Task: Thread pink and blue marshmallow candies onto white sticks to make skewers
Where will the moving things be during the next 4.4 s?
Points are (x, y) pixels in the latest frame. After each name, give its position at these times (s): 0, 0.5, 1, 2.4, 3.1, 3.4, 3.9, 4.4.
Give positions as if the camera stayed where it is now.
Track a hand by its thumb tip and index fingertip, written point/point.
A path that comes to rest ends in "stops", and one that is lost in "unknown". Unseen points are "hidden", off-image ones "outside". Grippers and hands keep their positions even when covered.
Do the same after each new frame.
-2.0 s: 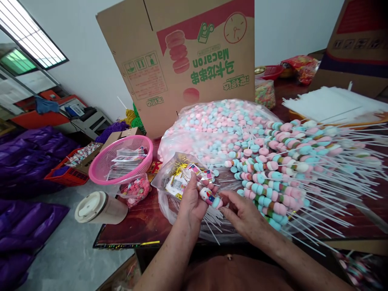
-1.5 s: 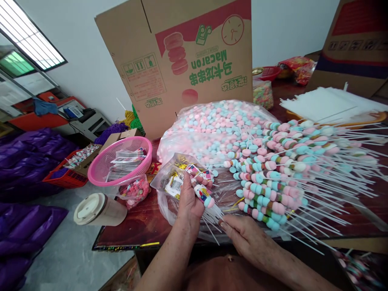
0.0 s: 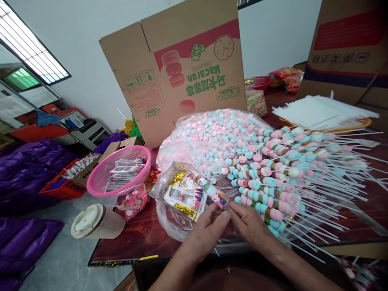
marshmallow skewer in printed wrapper: (211, 192) (216, 205) (207, 225) (192, 238) (203, 242) (197, 250) (210, 194) (184, 233)
gold twist tie: hidden hidden hidden (191, 208) (202, 215) (201, 217) hidden hidden
left hand: (225, 208)/(227, 208) (223, 209)/(225, 216) (222, 225)/(224, 230) (195, 210)/(197, 216) (206, 219)/(207, 228) (202, 224)/(203, 214) (202, 211)/(199, 202) (156, 206)/(197, 209)
right hand: (224, 205)/(227, 220) (230, 198)/(229, 201) (218, 207)/(222, 222) (197, 215)/(188, 211) (208, 220)/(210, 232) (201, 222)/(205, 234) (214, 202)/(215, 210) (206, 224)/(205, 234)

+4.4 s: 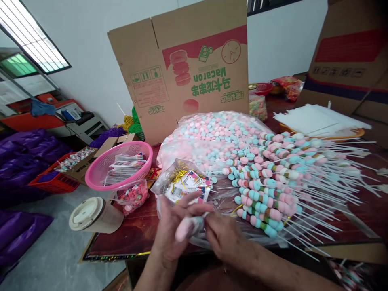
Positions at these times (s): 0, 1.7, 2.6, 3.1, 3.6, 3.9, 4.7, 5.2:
pink and blue marshmallow skewer: hidden hidden hidden hidden hidden (245, 189) (255, 173) (253, 192)
clear printed candy wrapper: hidden (195, 186) (209, 183) (209, 189) (211, 196) (209, 198) (210, 194) (217, 195)
left hand: (164, 198)/(203, 204) (192, 196)/(192, 192) (208, 190)/(206, 194) (208, 185)/(209, 184) (207, 195)/(206, 201) (203, 200)/(203, 202) (205, 200)/(207, 205) (203, 203)/(210, 198)
right hand: (210, 220)/(209, 229) (272, 234)/(267, 229) (217, 189)/(214, 185) (216, 181)/(219, 187) (240, 203)/(240, 209) (244, 192)/(241, 195) (257, 192)/(256, 199) (284, 197)/(267, 190)

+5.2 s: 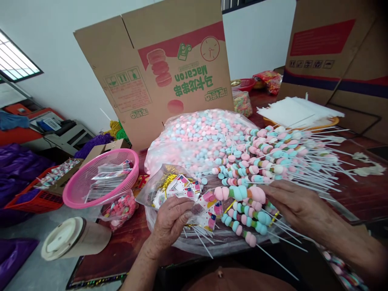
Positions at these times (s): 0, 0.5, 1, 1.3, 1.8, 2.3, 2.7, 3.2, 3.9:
pink and blue marshmallow skewer: (239, 194) (230, 207) (198, 202) (191, 193) (193, 191) (189, 224) (194, 266) (158, 263) (172, 285)
clear printed candy wrapper: (202, 202) (214, 206) (198, 202) (193, 194) (195, 193) (190, 222) (194, 266) (160, 256) (172, 285)
left hand: (189, 213)/(196, 206) (201, 202)/(202, 196) (192, 176)/(192, 184) (210, 194)/(214, 202) (214, 207)/(218, 211) (198, 230)/(199, 229) (198, 271)/(199, 277) (167, 245)/(172, 250) (189, 258)/(189, 264)
right hand: (268, 195)/(253, 190) (260, 208)/(250, 214) (228, 226)/(228, 238) (222, 218)/(218, 227) (221, 208)/(218, 215) (203, 209)/(203, 213) (205, 270)/(204, 277) (193, 226)/(193, 233) (189, 252)/(185, 251)

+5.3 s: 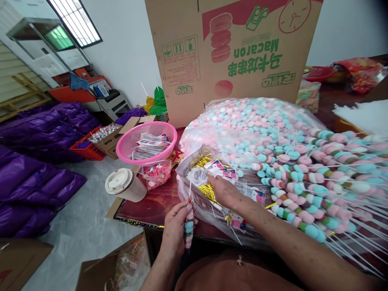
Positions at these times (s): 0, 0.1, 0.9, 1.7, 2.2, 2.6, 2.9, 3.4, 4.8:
pink and blue marshmallow skewer: (189, 227) (190, 228) (200, 224) (231, 224) (231, 230) (236, 246) (237, 234) (239, 200) hidden
clear printed candy wrapper: (189, 226) (190, 226) (200, 223) (231, 222) (231, 228) (236, 243) (237, 232) (238, 203) hidden
gold twist tie: hidden hidden (220, 186) (234, 198) (237, 202) (241, 211) (243, 203) (235, 225) hidden
left hand: (191, 204)/(189, 203) (192, 205)/(191, 205) (204, 201)/(204, 198) (234, 201)/(234, 200) (240, 205)/(239, 217) (243, 216)/(244, 214) (242, 200)/(232, 194) (204, 179)/(240, 188) (244, 196)/(238, 196)
right hand: (213, 189)/(208, 187) (213, 189)/(207, 190) (223, 187)/(223, 192) (233, 199)/(233, 188) (235, 203)/(240, 212) (244, 221)/(247, 236) (250, 204)/(250, 216) (244, 209)/(249, 224) outside/(384, 278)

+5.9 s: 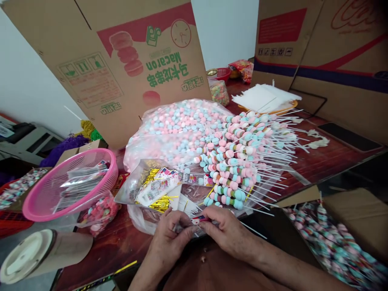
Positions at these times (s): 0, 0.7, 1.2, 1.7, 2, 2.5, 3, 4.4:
pink and blue marshmallow skewer: (219, 209) (219, 209) (219, 207) (217, 215) (209, 200) (186, 198) (189, 196) (187, 193)
clear printed candy wrapper: (195, 223) (186, 205) (187, 211) (198, 215) (191, 195) (177, 192) (180, 194) (183, 191)
left hand: (196, 229)/(192, 232) (179, 216)/(182, 220) (173, 220)/(180, 212) (191, 211)/(188, 216) (162, 184)/(149, 171) (180, 178)/(186, 179) (160, 173)/(164, 177) (169, 170)/(174, 172)
right hand: (201, 222)/(207, 233) (241, 217)/(244, 225) (255, 205)/(244, 210) (249, 210)/(244, 219) (231, 211)/(229, 221) (203, 210)/(204, 223) (211, 205)/(207, 208) (205, 201)/(206, 213)

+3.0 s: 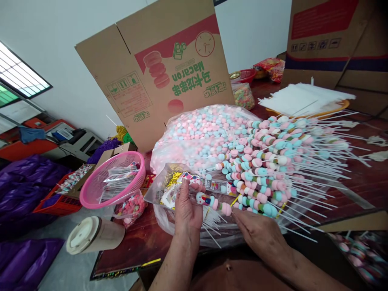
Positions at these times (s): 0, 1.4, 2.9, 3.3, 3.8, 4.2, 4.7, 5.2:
pink and blue marshmallow skewer: (212, 203) (211, 199) (212, 222) (212, 235) (194, 258) (201, 236) (190, 257) (186, 258)
clear printed candy wrapper: (205, 200) (207, 198) (214, 219) (212, 234) (194, 259) (202, 234) (188, 254) (183, 256)
left hand: (186, 178)/(189, 182) (195, 176)/(199, 177) (218, 220)/(216, 226) (219, 240)/(218, 241) (214, 259)/(212, 264) (197, 238)/(202, 235) (190, 226)/(191, 229) (187, 226)/(189, 229)
right hand: (237, 216)/(232, 218) (230, 210)/(232, 224) (226, 210)/(222, 209) (215, 216)/(209, 206) (214, 255)/(214, 257) (214, 223)/(214, 231) (211, 213)/(212, 219) (209, 213)/(203, 214)

